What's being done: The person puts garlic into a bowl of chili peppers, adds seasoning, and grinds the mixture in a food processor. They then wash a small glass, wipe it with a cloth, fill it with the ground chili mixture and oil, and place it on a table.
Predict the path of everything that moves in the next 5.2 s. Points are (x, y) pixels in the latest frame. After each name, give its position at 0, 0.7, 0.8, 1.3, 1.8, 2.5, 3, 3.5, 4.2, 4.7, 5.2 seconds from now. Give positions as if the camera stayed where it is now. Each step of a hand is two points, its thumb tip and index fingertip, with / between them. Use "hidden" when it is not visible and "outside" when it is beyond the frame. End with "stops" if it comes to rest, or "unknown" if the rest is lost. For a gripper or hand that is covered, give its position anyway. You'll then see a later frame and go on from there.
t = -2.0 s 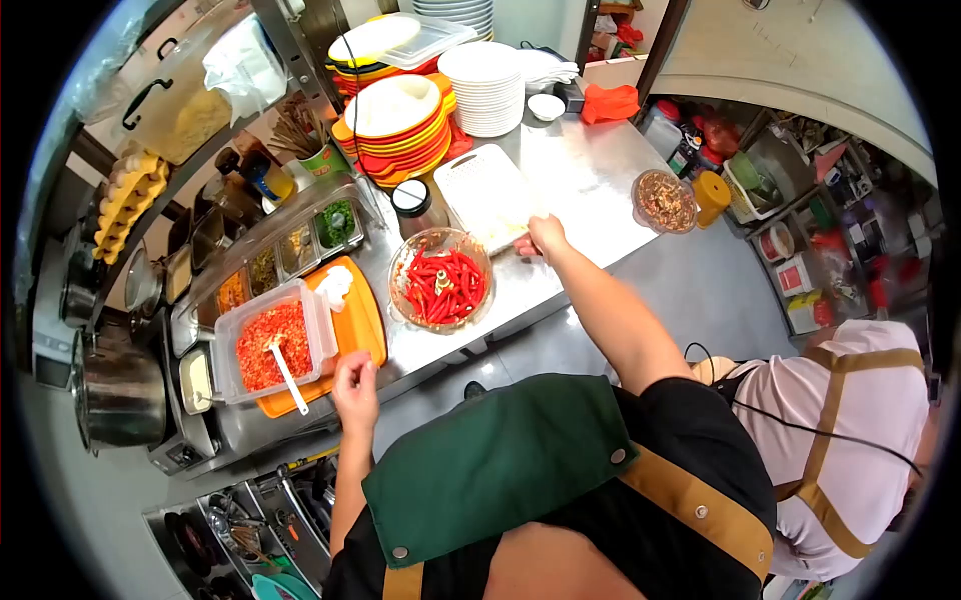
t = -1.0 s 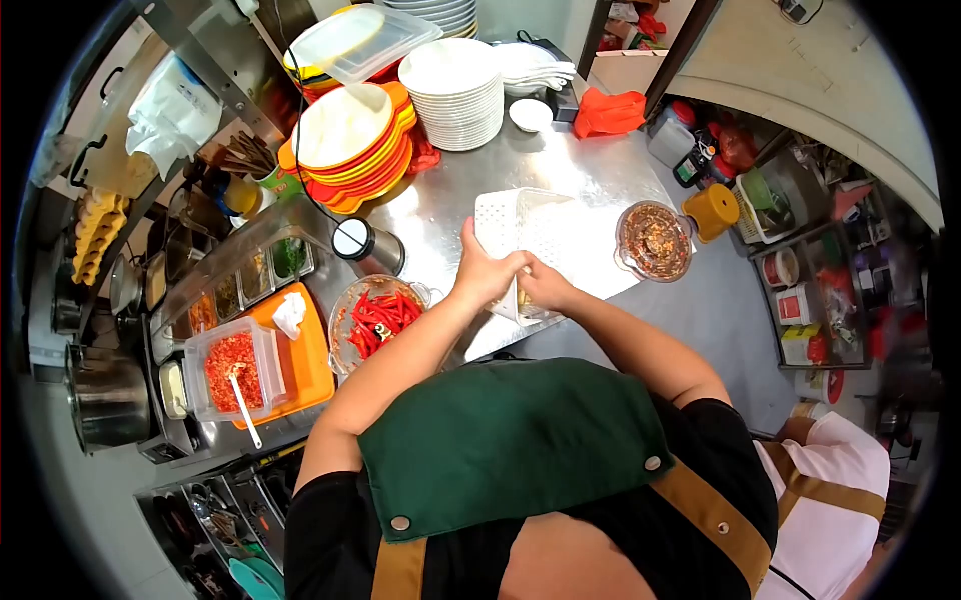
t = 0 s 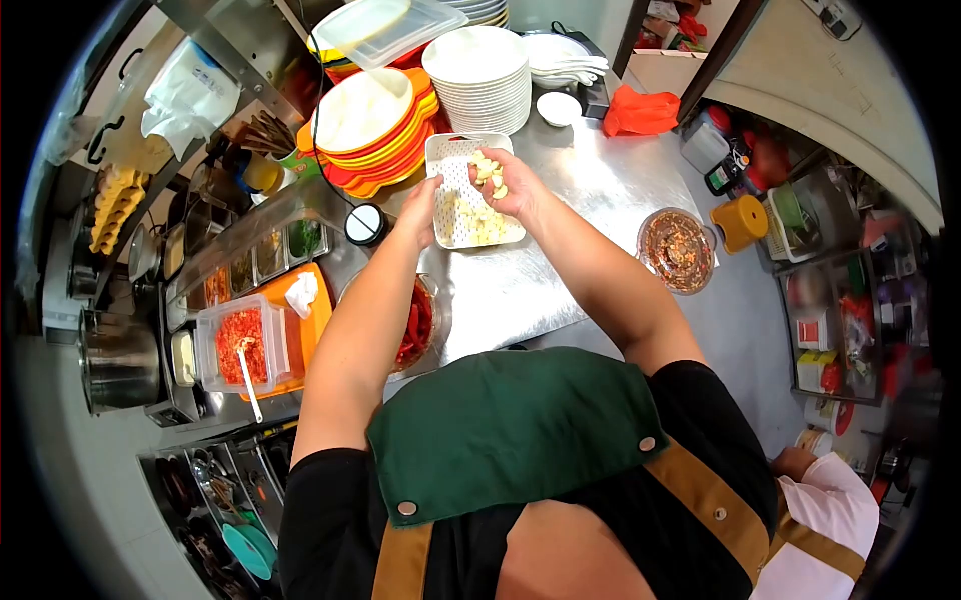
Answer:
handful of peeled garlic cloves: (488, 172) (417, 283) (396, 299) (390, 318) stops
square steel tub of pale yellow seasoning: (183, 357) (183, 357) (183, 357) (183, 357) (183, 357) (183, 357) (183, 357) (168, 381) (197, 353) (276, 359) (261, 328)
long-handled metal spoon: (201, 380) (201, 380) (201, 380) (201, 380) (201, 380) (201, 380) (201, 380) (201, 380) (305, 307) (395, 284) (466, 276)
left hand: (443, 179)/(448, 182) (267, 304)/(252, 293) (264, 329)/(250, 320) (277, 363)/(269, 354) (293, 348)/(288, 338) (230, 395)/(235, 393) (192, 392)/(197, 389) (175, 399)/(176, 399) (192, 384)/(193, 379) (259, 382)/(260, 374) (246, 356)/(250, 351)
right hand: (482, 149)/(476, 159) (380, 275)/(379, 275) (361, 296)/(358, 292) (353, 308)/(352, 304) (357, 277)/(356, 279) (517, 169)/(511, 170) (260, 321)/(263, 320) (196, 404)/(195, 400) (201, 433)/(202, 418) (323, 371)/(318, 368) (421, 391)/(406, 377)

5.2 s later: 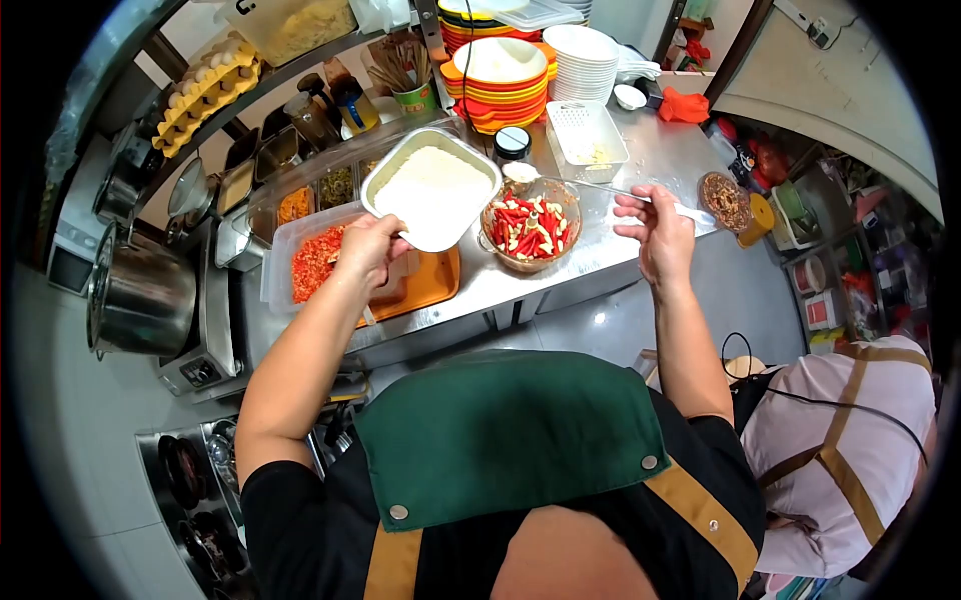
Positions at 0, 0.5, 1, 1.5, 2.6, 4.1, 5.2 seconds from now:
square steel tub of pale yellow seasoning: (431, 189) (433, 207) (485, 214) (453, 195) (273, 275) (238, 292) (238, 292)
long-handled metal spoon: (601, 187) (597, 206) (543, 220) (609, 203) (318, 304) (258, 311) (258, 311)
long-handled metal spoon: (236, 236) (236, 236) (236, 236) (236, 236) (236, 236) (229, 241) (558, 223)
left hand: (400, 220)/(403, 216) (399, 238)/(403, 231) (447, 239)/(448, 235) (421, 224)/(423, 222) (253, 325)/(255, 321) (242, 353)/(257, 349) (296, 339)/(300, 343)
right hand: (660, 189)/(635, 192) (624, 222)/(608, 215) (582, 208)/(561, 214) (665, 212)/(642, 211) (344, 277)/(298, 255) (245, 230)/(244, 231) (617, 259)/(607, 247)

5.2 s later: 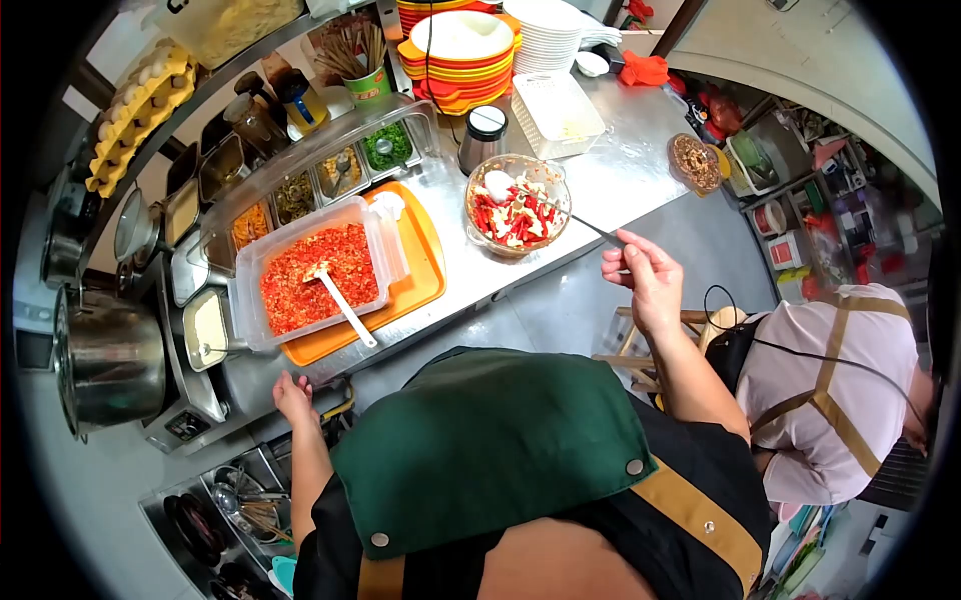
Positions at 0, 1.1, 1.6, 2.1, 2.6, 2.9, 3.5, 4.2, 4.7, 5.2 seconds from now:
long-handled metal spoon: (572, 216) (176, 275) (189, 293) (175, 267) (502, 185) (589, 263) (176, 282) hidden hidden hidden
round translucent brown processor lid: (695, 162) (695, 162) (695, 162) (695, 162) (695, 162) (695, 162) (695, 162) (695, 162) (691, 162) (653, 118)
left hand: (283, 371)/(287, 373) (290, 448)/(289, 447) (305, 492)/(305, 491) (307, 446)/(308, 445) (338, 390)/(339, 390) (358, 371)/(359, 371) (334, 430)/(336, 430) (359, 390)/(358, 392) (473, 330)/(470, 331) (463, 230)/(458, 226)
right hand: (632, 246)/(618, 234) (220, 218)/(214, 219) (194, 281)/(195, 286) (210, 246)/(204, 247) (595, 228)/(573, 215) (636, 304)/(625, 292) (218, 254)/(216, 255) (530, 142)/(511, 133) (715, 189)/(707, 187) (700, 136)/(694, 138)

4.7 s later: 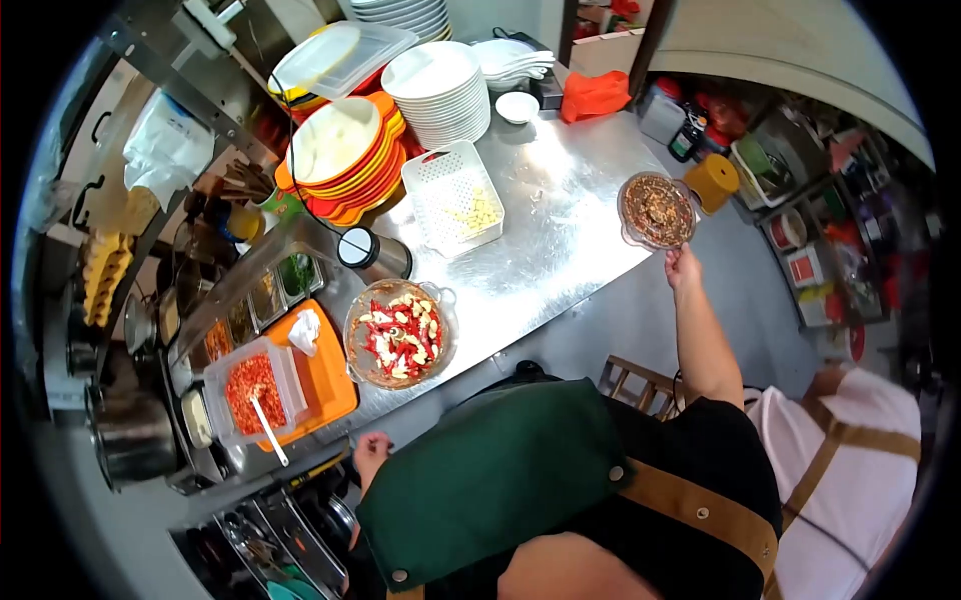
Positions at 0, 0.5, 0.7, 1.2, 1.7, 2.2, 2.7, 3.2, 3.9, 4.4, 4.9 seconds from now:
white perforated plastic basket: (452, 198) (452, 198) (452, 198) (452, 198) (452, 198) (456, 192) (510, 151) (494, 154) stops
round translucent brown processor lid: (656, 210) (562, 188) (408, 250) (360, 332) (388, 327) (392, 333) (396, 328) (409, 321) stops
steel and black processor motor unit: (372, 253) (372, 253) (372, 253) (372, 253) (372, 253) (372, 253) (372, 253) (372, 253) (343, 233) (363, 317) (365, 324)
left hand: (383, 438)/(383, 438) (322, 387)/(321, 379) (278, 376)/(277, 361) (320, 375)/(329, 372) (342, 367)/(338, 361) (344, 374)/(330, 364) (405, 365)/(372, 323) (366, 368)/(333, 360) (358, 362)/(355, 370) (364, 354)/(357, 357) (366, 353)/(361, 355)
right hand: (688, 242)/(677, 241) (625, 206)/(617, 210) (482, 230)/(476, 221) (400, 328)/(377, 328) (449, 307)/(441, 290) (506, 210)/(498, 209) (525, 184)/(526, 185) (352, 242)/(343, 210) (335, 257)/(307, 204) (350, 347)/(322, 287) (352, 355)/(319, 300)

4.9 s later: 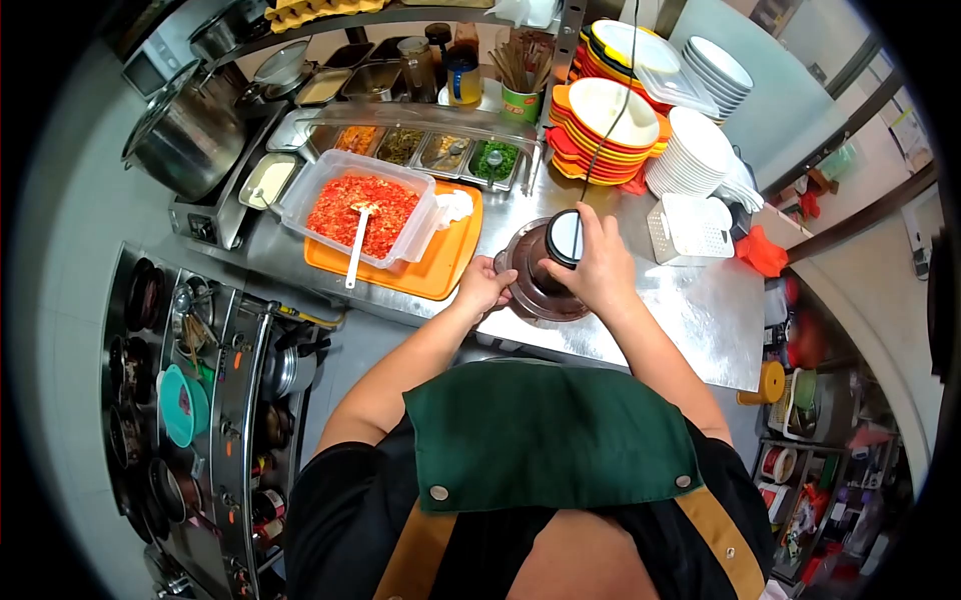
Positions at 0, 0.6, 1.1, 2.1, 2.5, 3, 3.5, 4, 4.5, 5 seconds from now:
left hand: (515, 271)/(503, 268) (585, 282)/(567, 209) (585, 275)/(563, 216) (583, 277)/(565, 215) (585, 278)/(566, 215) (589, 277)/(570, 216) (587, 276)/(567, 214) (582, 272)/(564, 210) (583, 274)/(563, 211) (686, 322)/(695, 296)
right hand: (552, 264)/(579, 206) (583, 240)/(593, 195) (586, 227)/(582, 207) (581, 227)/(579, 207) (584, 225)/(583, 206) (582, 224)/(581, 207) (586, 222)/(584, 203) (591, 225)/(590, 205) (629, 244)/(630, 225) (764, 361)/(755, 360)

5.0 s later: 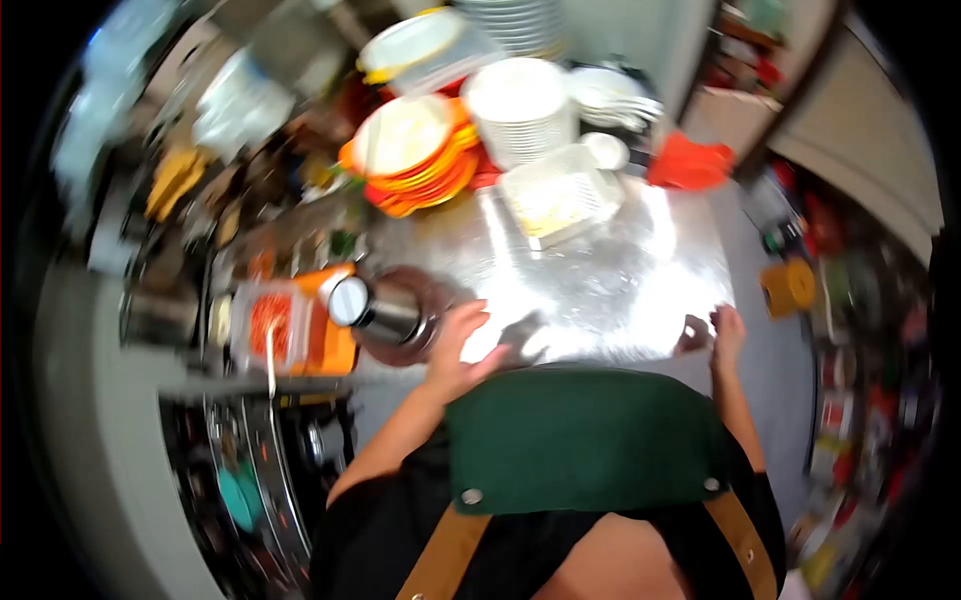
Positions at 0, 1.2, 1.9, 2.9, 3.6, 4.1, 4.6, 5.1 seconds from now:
red plastic bag: (689, 162) (689, 162) (679, 185) (705, 110) hidden hidden hidden hidden
left hand: (498, 347)/(489, 318) (746, 243)/(752, 226) (668, 208)/(654, 171) (705, 84)/(697, 80) (609, 14)/(601, 17) unknown
right hand: (725, 307)/(716, 308) (774, 431)/(773, 431) (816, 339)/(815, 340) (736, 60)/(735, 62) (692, 22)/(693, 25) (664, 5)/(666, 7) outside outside

